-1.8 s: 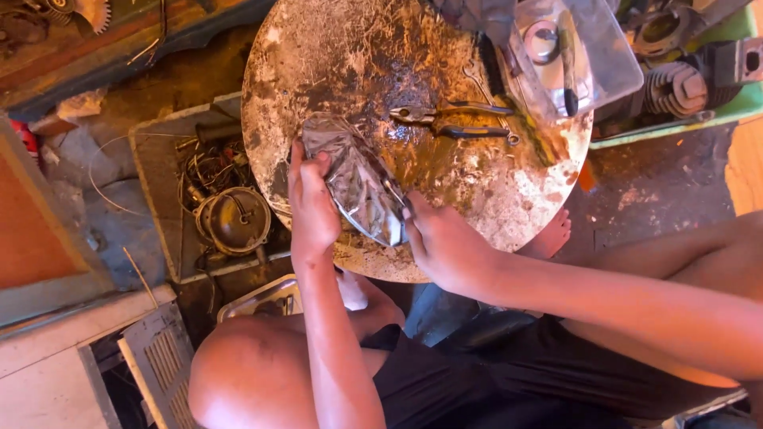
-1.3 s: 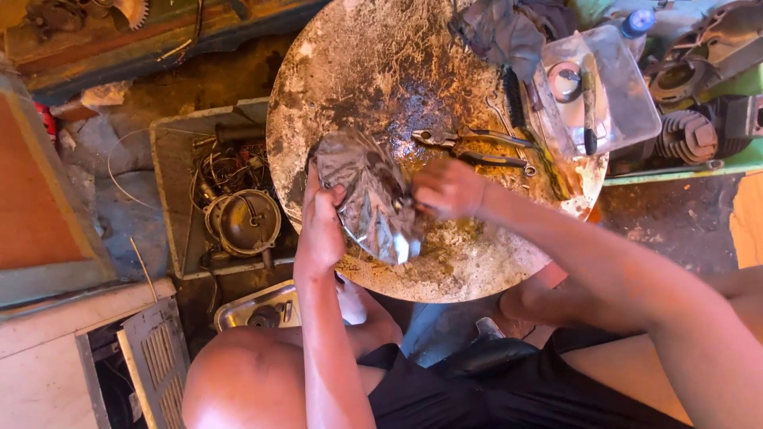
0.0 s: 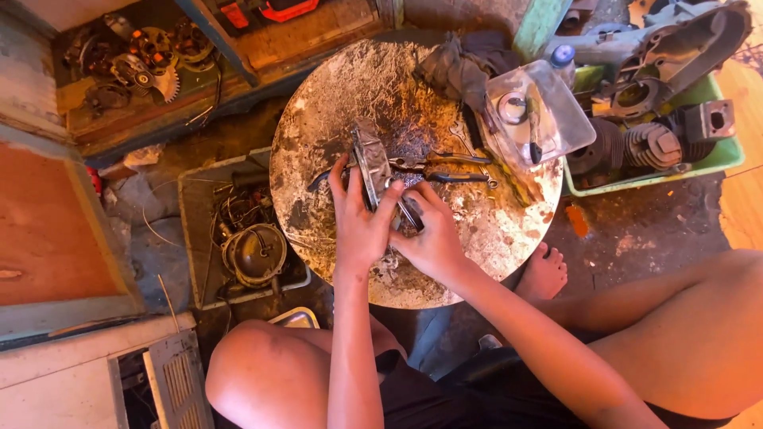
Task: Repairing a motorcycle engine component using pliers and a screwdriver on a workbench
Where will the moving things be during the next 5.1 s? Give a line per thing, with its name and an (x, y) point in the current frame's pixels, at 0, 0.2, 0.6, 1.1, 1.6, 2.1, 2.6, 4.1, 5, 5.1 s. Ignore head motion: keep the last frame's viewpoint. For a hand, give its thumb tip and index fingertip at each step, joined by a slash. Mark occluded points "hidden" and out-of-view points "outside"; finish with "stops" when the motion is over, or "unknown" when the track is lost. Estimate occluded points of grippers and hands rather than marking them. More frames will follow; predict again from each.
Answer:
finned metal engine plate with black cable: (376, 173) (379, 169) (369, 168) (377, 198) (378, 193) (375, 197) (373, 192) (372, 180) (363, 186) (359, 182)
small steel wrench: (408, 211) (414, 211) (406, 206) (419, 206) (408, 202) (427, 202) hidden (406, 203) hidden hidden
left hand: (404, 177)/(366, 154) (399, 175)/(368, 159) (383, 183)/(384, 184) (397, 210)/(378, 186) (404, 215)/(364, 185) (396, 223)/(343, 196) (392, 221)/(347, 180) (383, 204)/(348, 147) (383, 207)/(333, 163) (381, 208)/(334, 168)
right hand: (380, 221)/(391, 209) (383, 227)/(392, 210) (396, 224)/(383, 204) (414, 222)/(401, 210) (415, 217)/(398, 201) (444, 217)/(439, 206) (411, 212)/(412, 207) (413, 224)/(407, 216) (408, 207)/(407, 215) (411, 202)/(411, 211)

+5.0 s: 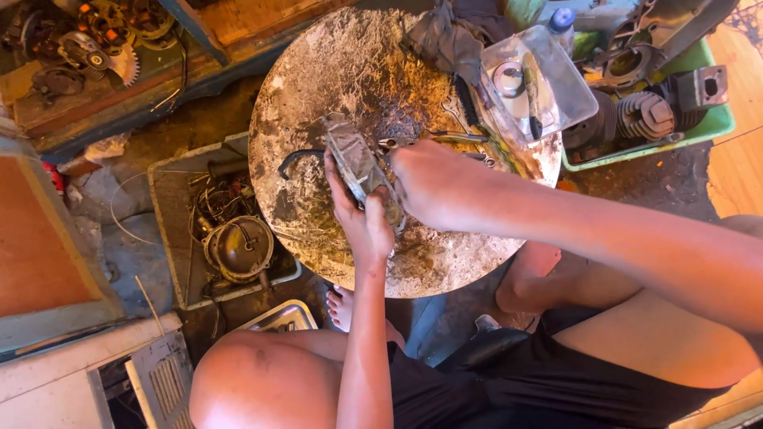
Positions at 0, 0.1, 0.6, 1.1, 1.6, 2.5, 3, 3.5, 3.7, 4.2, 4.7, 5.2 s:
small steel wrench: hidden hidden hidden hidden (381, 171) (399, 170) (384, 177) (385, 154) (391, 118) (397, 180) (388, 187) (394, 182)
left hand: (382, 192)/(324, 145) (381, 193)/(325, 150) (391, 184)/(334, 138) (394, 181)/(334, 139) (348, 178)/(305, 151) (372, 196)/(329, 147) (374, 190)/(326, 149) (354, 191)/(319, 145) (356, 199)/(329, 153) (358, 196)/(332, 150) (369, 187)/(327, 137) (360, 195)/(331, 150)
right hand: (411, 190)/(408, 199) (413, 185)/(413, 195) (424, 181)/(418, 187) (409, 181)/(409, 191) (415, 212)/(391, 179) (418, 202)/(414, 203) (402, 203)/(397, 201) (409, 163)/(383, 153) (411, 128)/(394, 125) (414, 206)/(404, 193) (392, 212)/(386, 191) (405, 202)/(394, 185)

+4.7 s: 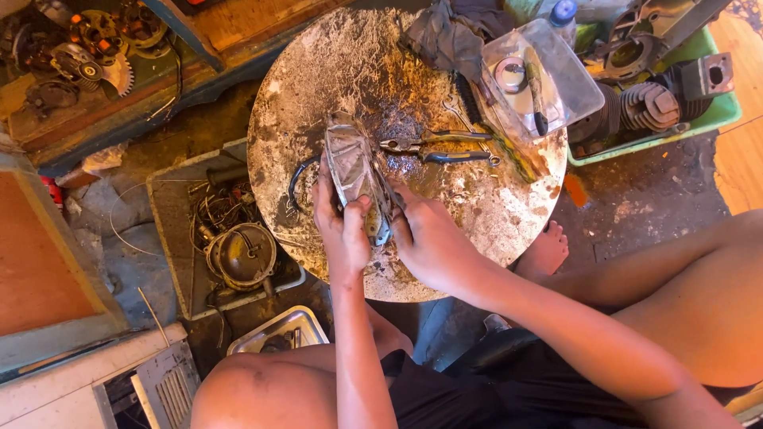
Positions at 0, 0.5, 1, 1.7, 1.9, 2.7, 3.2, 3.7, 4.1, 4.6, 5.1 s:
small steel wrench: (390, 194) (394, 188) (400, 136) (399, 150) (401, 151) (387, 153) (392, 149) (385, 154) (383, 151) (414, 153) (397, 160)
left hand: (371, 195)/(325, 145) (361, 203)/(329, 158) (374, 203)/(344, 146) (371, 209)/(343, 150) (370, 210)/(343, 150) (357, 217)/(332, 163) (356, 217)/(332, 163) (356, 216)/(333, 162) (352, 216)/(334, 164) (365, 218)/(328, 161) (383, 215)/(333, 155)
right hand: (395, 219)/(388, 198) (407, 207)/(395, 191) (418, 150)/(407, 151) (391, 177)/(387, 170) (389, 170)/(388, 167) (382, 178)/(380, 167) (377, 166)/(378, 163) (381, 173)/(381, 170) (377, 176)/(376, 169) (424, 181)/(420, 169) (396, 185)/(393, 178)

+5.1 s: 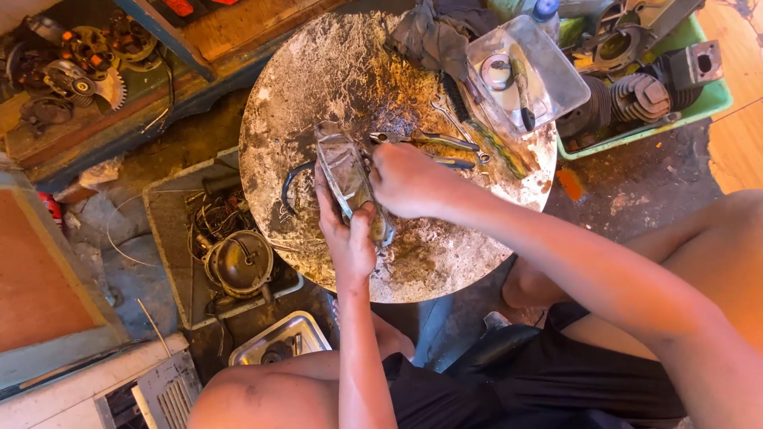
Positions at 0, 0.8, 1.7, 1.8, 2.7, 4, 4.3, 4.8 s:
finned metal engine plate with black cable: (349, 180) (332, 189) (317, 192) (320, 193) (331, 185) (356, 175) (356, 175) (342, 179)
small steel wrench: (386, 161) (365, 172) (351, 157) (350, 157) (344, 137) (388, 183) (392, 185) (372, 179)
left hand: (372, 215)/(321, 158) (337, 223)/(318, 180) (320, 219)/(309, 177) (322, 219)/(311, 177) (334, 204)/(323, 163) (368, 188)/(327, 147) (367, 192)/(328, 144) (347, 199)/(326, 154)
right hand: (384, 185)/(382, 179) (387, 192)/(380, 167) (390, 155)/(360, 154) (392, 148)/(361, 148) (354, 91)/(337, 100) (409, 204)/(389, 191) (419, 211)/(411, 194) (378, 202)/(387, 237)

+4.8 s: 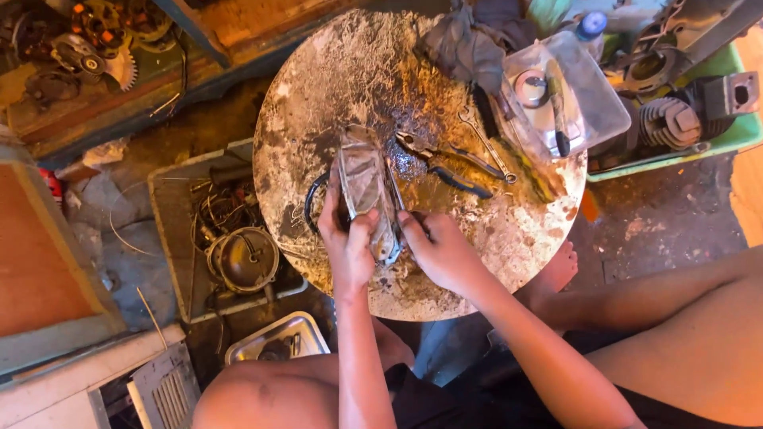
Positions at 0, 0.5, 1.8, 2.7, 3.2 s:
finned metal engine plate with black cable: (367, 193) (361, 198) (348, 204) (384, 192) (362, 183)
small steel wrench: (397, 194) (396, 196) (372, 146) (404, 147) (398, 197)
left hand: (371, 216)/(351, 165) (358, 226)/(357, 176) (351, 238)/(349, 189) (397, 218)/(357, 157) (379, 203)/(346, 156)
right hand: (401, 219)/(407, 257) (401, 225)/(401, 242) (403, 115)/(373, 109) (412, 165)/(414, 170) (409, 217)/(404, 216)

